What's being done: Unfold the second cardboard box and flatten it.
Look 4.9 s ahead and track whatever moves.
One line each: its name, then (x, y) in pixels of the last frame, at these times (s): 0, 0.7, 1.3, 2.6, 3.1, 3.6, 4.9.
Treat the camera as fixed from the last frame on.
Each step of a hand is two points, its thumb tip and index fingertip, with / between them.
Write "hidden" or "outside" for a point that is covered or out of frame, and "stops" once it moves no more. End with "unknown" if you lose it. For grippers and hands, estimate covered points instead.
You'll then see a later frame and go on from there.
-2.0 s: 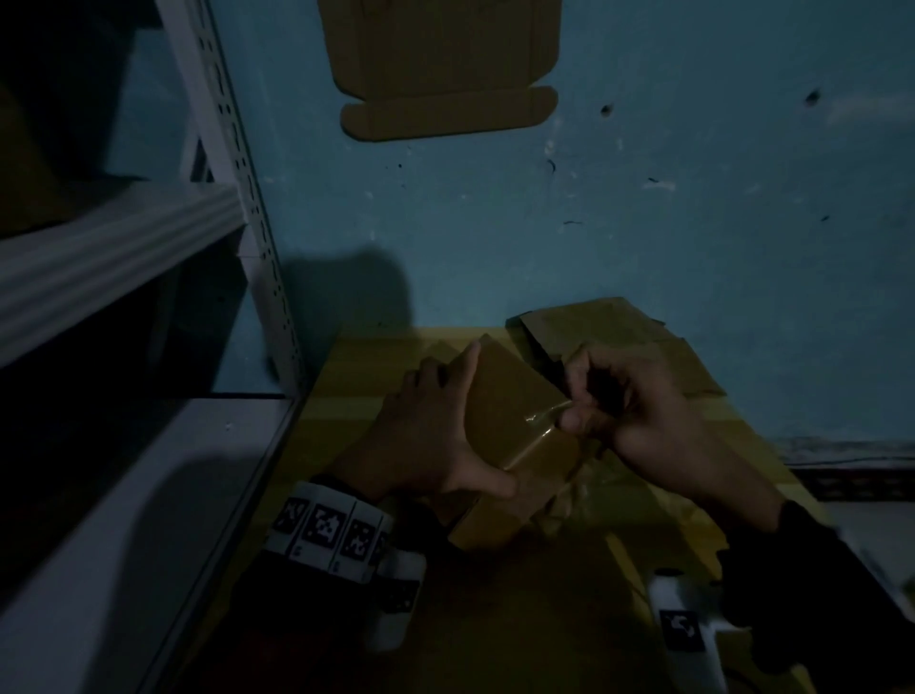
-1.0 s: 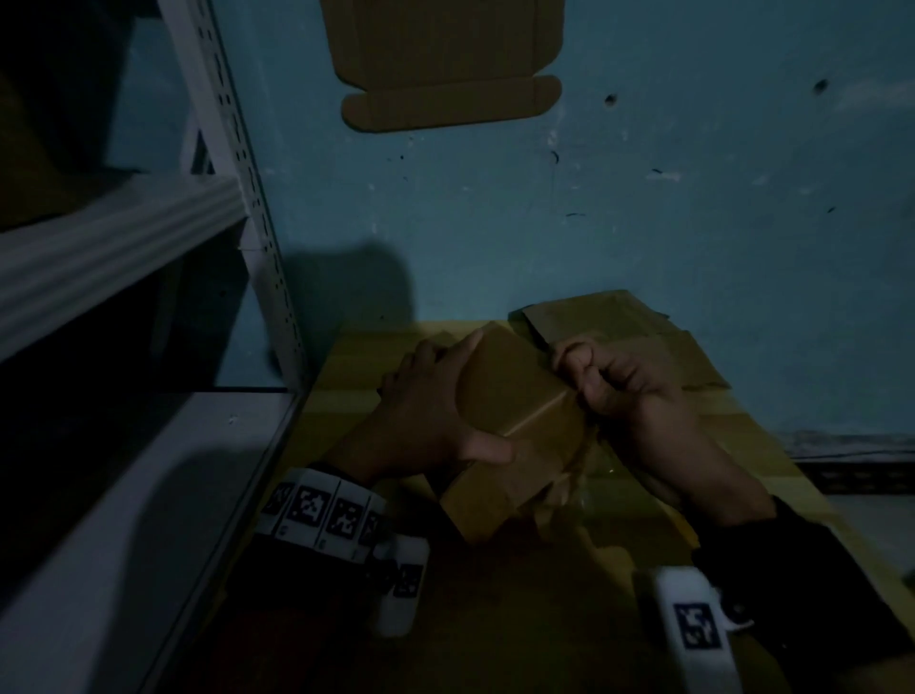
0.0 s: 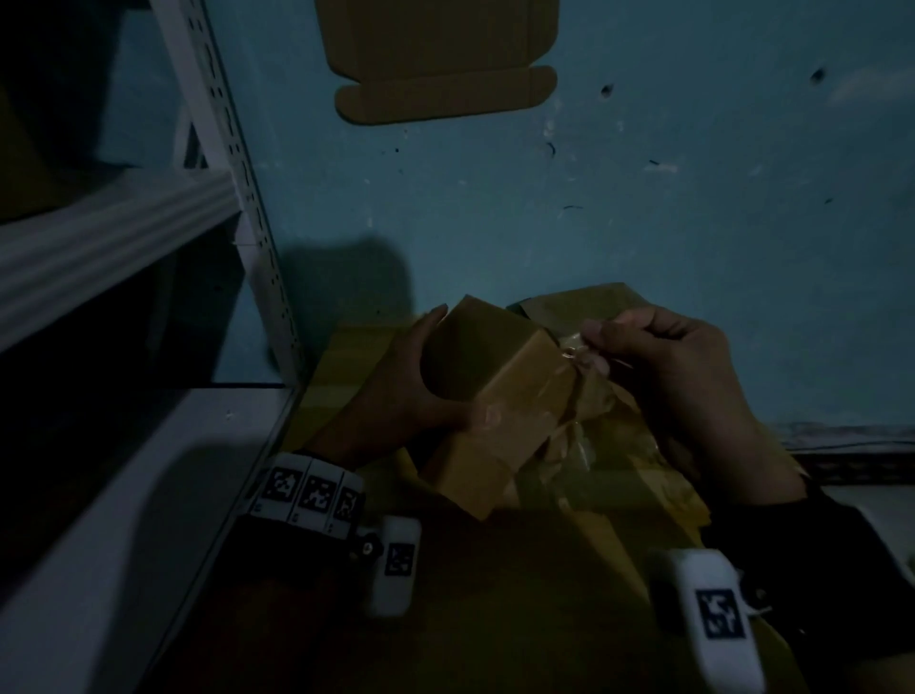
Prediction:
small brown cardboard box: (490, 401) (488, 399) (491, 392) (493, 388) (490, 388) (488, 393) (383, 325)
long crumpled strip of clear tape: (579, 401) (564, 383) (563, 388) (573, 414) (572, 418) (586, 400) (737, 386)
left hand: (499, 420)/(446, 304) (497, 412)/(453, 318) (518, 448)/(413, 296) (508, 401)/(446, 289) (513, 400)/(443, 293) (522, 407)/(447, 297) (323, 284)/(351, 276)
right hand: (592, 332)/(599, 341) (627, 340)/(615, 345) (539, 378)/(543, 372) (588, 358)/(584, 389) (563, 367)/(570, 391) (543, 387)/(590, 389) (700, 327)/(693, 335)

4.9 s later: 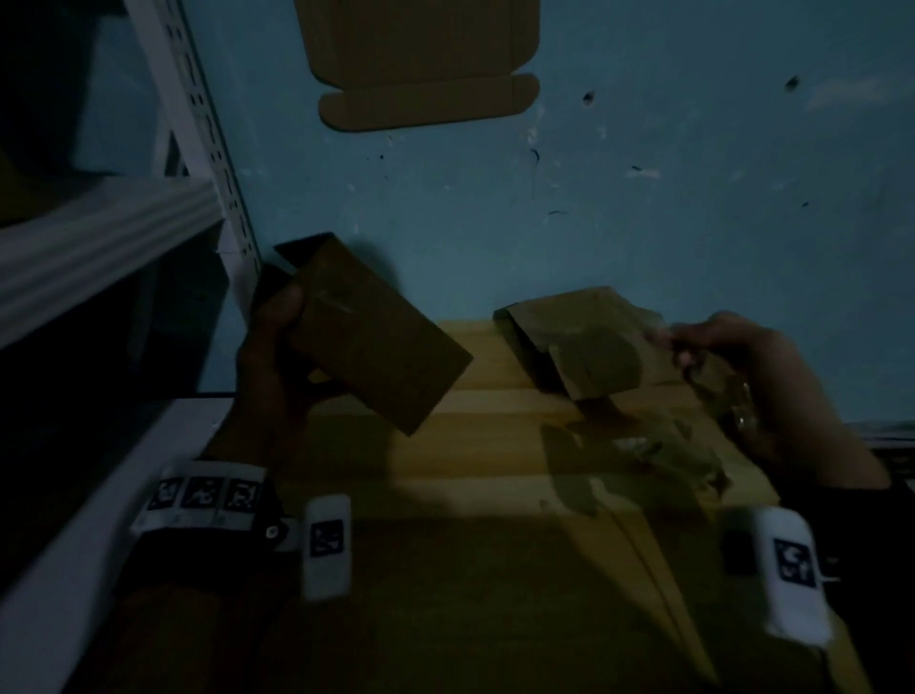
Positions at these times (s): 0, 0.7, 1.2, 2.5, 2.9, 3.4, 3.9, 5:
small brown cardboard box: (369, 333) (461, 376) (472, 371) (489, 372) (521, 418) (538, 408) (534, 388) (523, 390)
long crumpled strip of clear tape: (719, 389) (686, 443) (660, 457) hidden hidden hidden hidden hidden
short piece of clear tape: hidden hidden hidden hidden (525, 376) (538, 374) (523, 345) (512, 352)
left hand: (306, 294)/(336, 285) (446, 355)/(412, 307) (484, 398)/(401, 277) (509, 424)/(412, 271) (486, 355)/(463, 310) (542, 397)/(509, 292) (526, 377)/(510, 316) (512, 375)/(502, 333)
right hand: (682, 331)/(676, 340) (661, 414)/(687, 405) (670, 416)/(694, 442) (705, 368)/(683, 348) (542, 443)/(533, 340) (558, 399)/(544, 339) (549, 380)/(555, 336) (532, 391)/(556, 333)

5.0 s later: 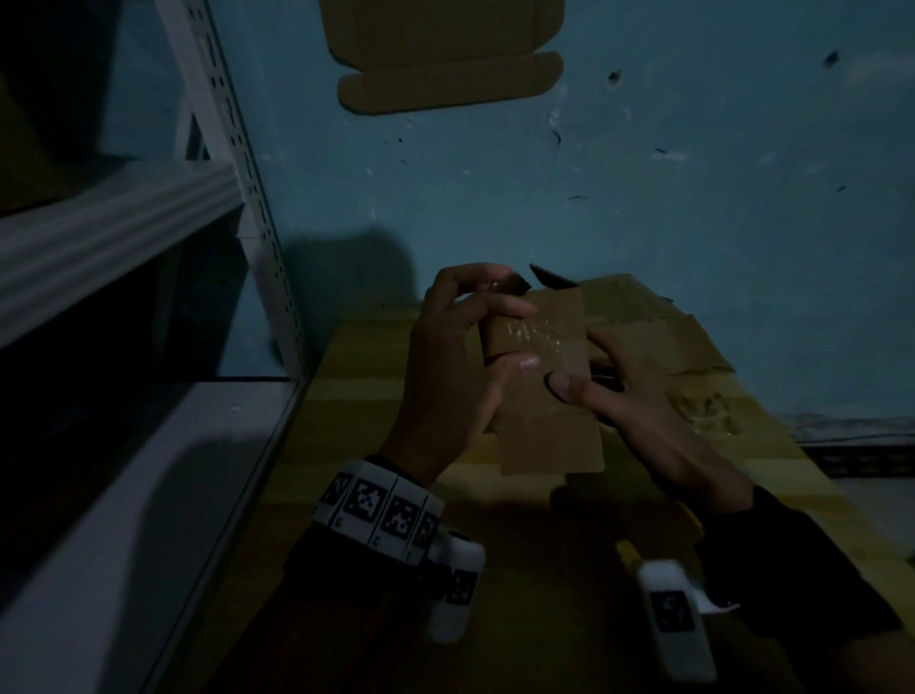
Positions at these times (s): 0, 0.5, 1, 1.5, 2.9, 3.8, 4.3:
small brown cardboard box: (543, 375) (534, 375) (540, 399) (544, 401) (547, 398) (561, 385) (559, 389)
short piece of clear tape: (532, 336) (542, 349) (545, 360) hidden hidden (593, 343) (595, 339)
left hand: (533, 359)/(523, 316) (533, 391)/(453, 297) (557, 455)/(443, 298) (562, 452)/(450, 292) (563, 447)/(453, 291) (570, 431)/(493, 291) (577, 431)/(495, 293)
right hand: (554, 376)/(576, 319) (561, 373)/(551, 329) (543, 381)/(541, 335) (544, 359)/(541, 330) (552, 363)/(549, 347) (567, 379)/(588, 266) (554, 385)/(572, 295)

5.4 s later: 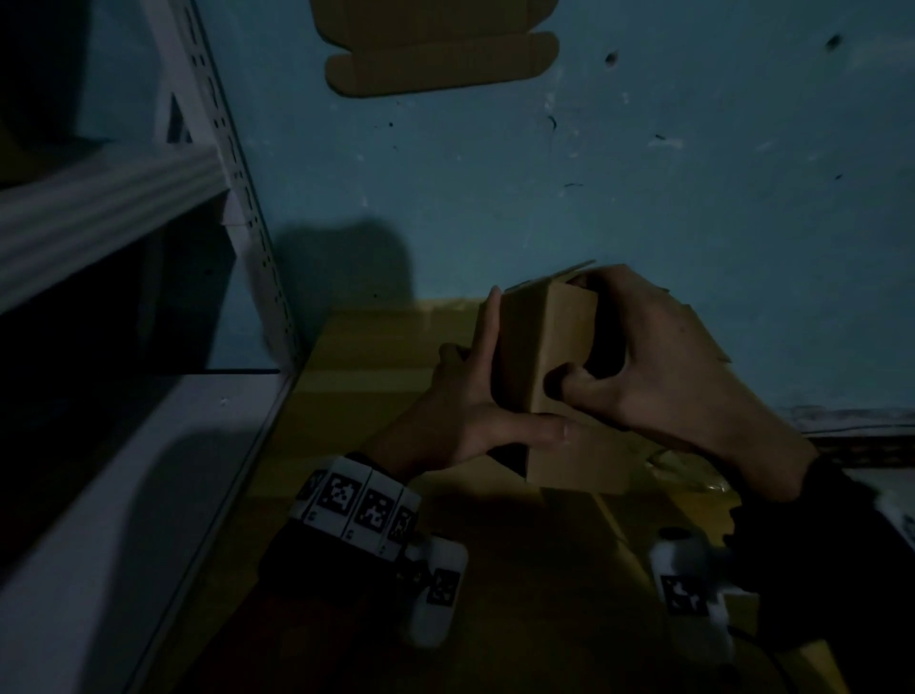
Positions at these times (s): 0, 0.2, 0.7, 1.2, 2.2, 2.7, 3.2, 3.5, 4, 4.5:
left hand: (574, 427)/(490, 281) (575, 427)/(488, 282) (591, 432)/(496, 280) (574, 417)/(480, 278) (554, 410)/(484, 274) (555, 418)/(489, 278) (535, 413)/(491, 286) (553, 414)/(492, 282) (540, 420)/(490, 284) (536, 416)/(501, 286)
right hand: (549, 370)/(564, 297) (546, 367)/(567, 302) (553, 358)/(571, 306) (553, 352)/(562, 286) (546, 358)/(564, 273) (544, 365)/(557, 289) (550, 356)/(563, 290) (555, 354)/(566, 296) (546, 365)/(559, 296) (580, 338)/(563, 289)

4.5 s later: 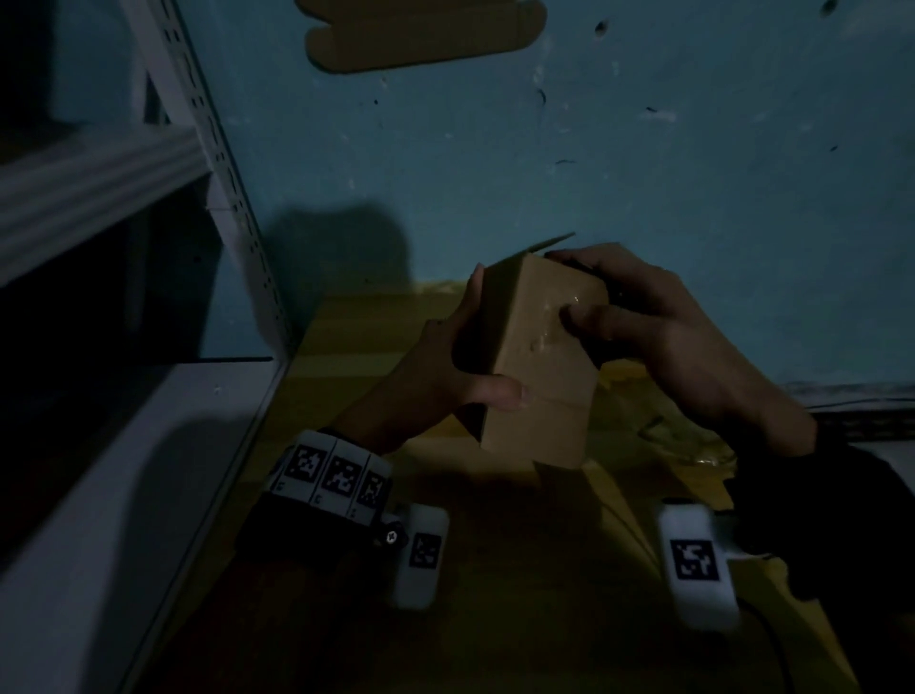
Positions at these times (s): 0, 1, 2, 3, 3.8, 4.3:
right hand: (567, 314)/(551, 265) (526, 354)/(547, 274) (535, 356)/(544, 277) (611, 252)/(624, 270) (545, 341)/(567, 342) (554, 349)/(573, 349)

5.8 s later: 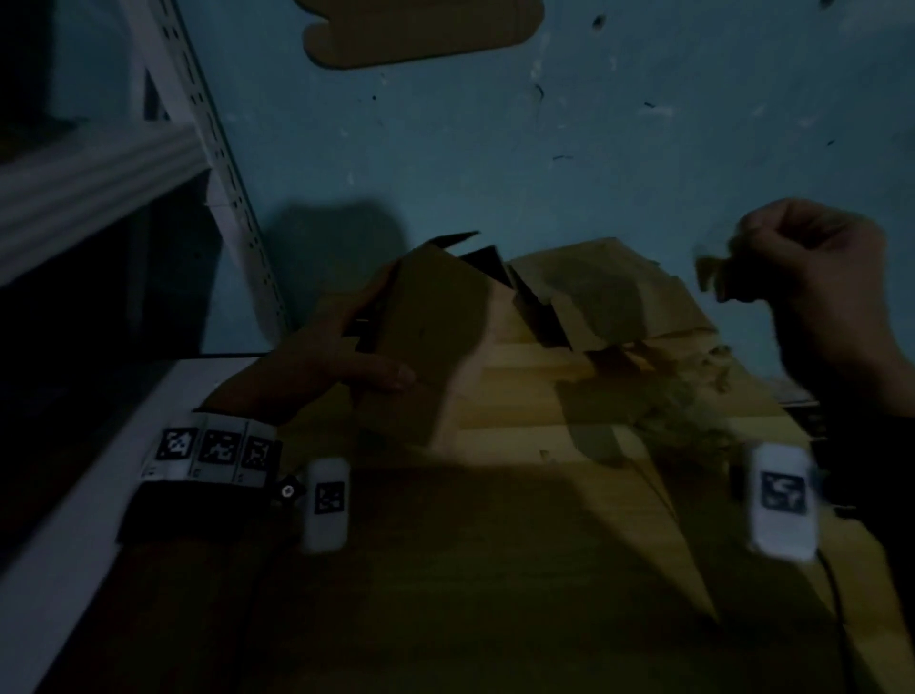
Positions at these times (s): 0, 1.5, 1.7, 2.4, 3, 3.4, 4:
small brown cardboard box: (432, 341) (511, 316) (505, 309) (474, 307) (493, 330) (468, 351) (483, 354)
left hand: (419, 380)/(408, 261) (511, 415)/(426, 226) (508, 419)/(417, 223) (399, 263)/(414, 284) (455, 349)/(449, 321) (457, 320)/(430, 315) (468, 336)/(440, 321)
right hand: (728, 244)/(733, 254) (587, 259)/(541, 313) (576, 270)/(536, 307) (545, 290)/(536, 264) (558, 281)/(551, 261) (530, 357)/(526, 298) (504, 342)/(536, 316)

